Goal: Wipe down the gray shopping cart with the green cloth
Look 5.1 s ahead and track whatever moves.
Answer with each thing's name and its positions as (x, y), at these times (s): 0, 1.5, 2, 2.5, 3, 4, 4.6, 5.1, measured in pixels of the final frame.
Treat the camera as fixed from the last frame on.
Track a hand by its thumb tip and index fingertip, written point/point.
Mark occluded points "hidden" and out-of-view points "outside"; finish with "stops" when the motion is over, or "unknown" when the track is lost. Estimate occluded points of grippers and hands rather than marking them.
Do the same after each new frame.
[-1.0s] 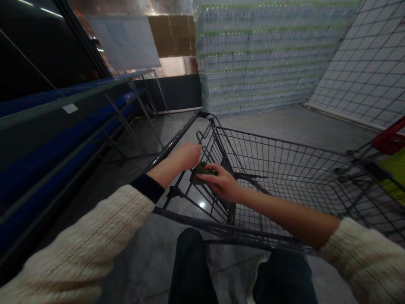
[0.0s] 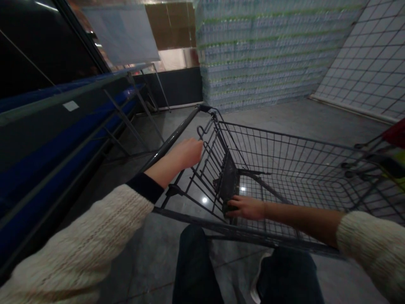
green cloth: (230, 208) (229, 221) (232, 194) (229, 186) (232, 171) hidden (198, 150) (191, 163)
gray shopping cart: (253, 177) (256, 179) (261, 180) (263, 182) (261, 184) (248, 184) (252, 196) (254, 203)
left hand: (200, 149)/(199, 150) (200, 150)/(199, 150) (200, 150)/(199, 150) (199, 149)/(200, 148) (195, 150)/(200, 148) (196, 151)/(200, 152) (183, 146)/(185, 146) (192, 152)/(194, 152)
right hand: (235, 215)/(225, 216) (229, 217)/(227, 220) (236, 198)/(228, 192) (234, 190)/(225, 186) (235, 173)/(230, 166) unknown

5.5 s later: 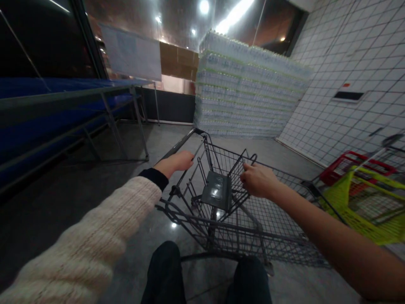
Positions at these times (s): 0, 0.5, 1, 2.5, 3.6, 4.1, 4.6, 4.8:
green cloth: (210, 166) (233, 161) (203, 151) (208, 171) (207, 214) (209, 214) (209, 218) (212, 222)
gray shopping cart: (237, 201) (238, 199) (230, 197) (237, 200) (245, 202) stops
left hand: (193, 162)/(192, 162) (192, 165)/(193, 161) (191, 165)/(194, 158) (196, 175)/(200, 174) (198, 177)/(202, 176) stops
right hand: (243, 182)/(241, 185) (234, 165)/(228, 161) (206, 154)/(201, 150) (211, 173)/(205, 165) (212, 222)/(198, 207) (216, 225)/(201, 217) (216, 230)/(201, 227) (218, 226)/(204, 224)

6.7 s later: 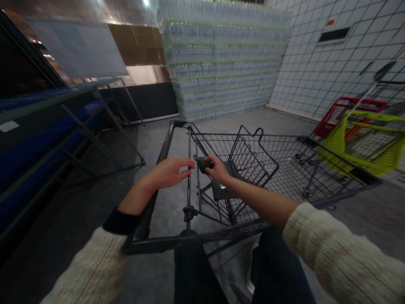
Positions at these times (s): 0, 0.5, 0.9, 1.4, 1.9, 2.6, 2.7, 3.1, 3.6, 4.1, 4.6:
green cloth: (204, 164) (208, 169) (207, 168) (197, 166) (199, 160) (199, 152) (199, 152) (199, 149) (207, 157) (228, 145) (224, 133)
gray shopping cart: (244, 179) (244, 178) (244, 177) (243, 177) (243, 179) (237, 177) (238, 177) (240, 178) (247, 181) (257, 186) (255, 180)
left hand: (191, 171)/(195, 169) (190, 173)/(194, 170) (189, 174)/(194, 171) (188, 174)/(193, 171) (189, 177)/(193, 176) (193, 181)/(195, 188) (193, 181)/(195, 188) (193, 184)/(195, 189) (190, 178)/(191, 182) (226, 151)/(227, 139) (225, 129)/(219, 127)
right hand: (208, 169)/(204, 163) (209, 171)/(205, 165) (206, 170)/(203, 164) (197, 169)/(190, 161) (200, 160)/(194, 153) unknown

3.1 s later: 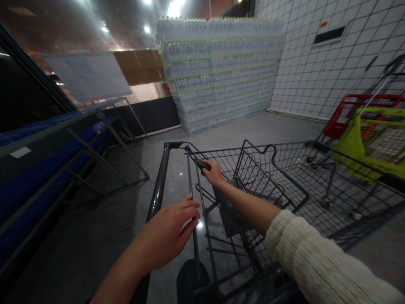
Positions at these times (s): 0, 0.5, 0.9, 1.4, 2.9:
green cloth: (202, 165) (211, 176) (235, 169) (228, 149) (265, 152)
gray shopping cart: (253, 206) (262, 210) (277, 221) (271, 206) (274, 211)
left hand: (196, 222)/(200, 226) (193, 211)/(195, 215) (233, 178)/(233, 160) (229, 145)/(222, 143) (263, 163)/(268, 150)
right hand: (206, 171)/(203, 163) (211, 177)/(207, 170) (246, 167)/(242, 162) (270, 170)/(262, 159) (291, 180)/(278, 163)

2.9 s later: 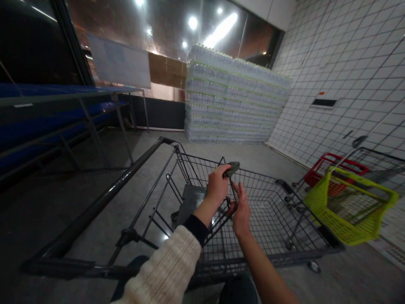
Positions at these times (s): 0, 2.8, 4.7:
green cloth: (232, 170) (230, 204) (209, 177)
gray shopping cart: (225, 220) (217, 222) (219, 213)
left hand: (228, 177)/(234, 169) (224, 207)/(230, 208) (209, 178)/(212, 176)
right hand: (242, 196)/(240, 182) (237, 197)/(232, 184) (233, 197)/(232, 186)

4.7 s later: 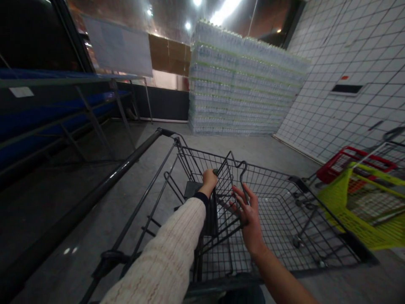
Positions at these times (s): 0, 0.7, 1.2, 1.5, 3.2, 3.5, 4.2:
green cloth: (215, 173) (218, 183) (218, 181) (220, 183) (215, 191) (234, 193) (238, 208)
gray shopping cart: (228, 220) (230, 228) (229, 227) (227, 225) stops
left hand: (215, 175)/(218, 172) (217, 184)/(222, 182) (217, 184)/(221, 180) (218, 186)/(223, 181) (221, 201)/(225, 199) (228, 195)/(233, 195) (229, 219)/(236, 214)
right hand: (247, 204)/(244, 187) (246, 201)/(243, 185) (247, 203)/(244, 186) (247, 203)/(244, 186) (243, 199)/(244, 178) unknown

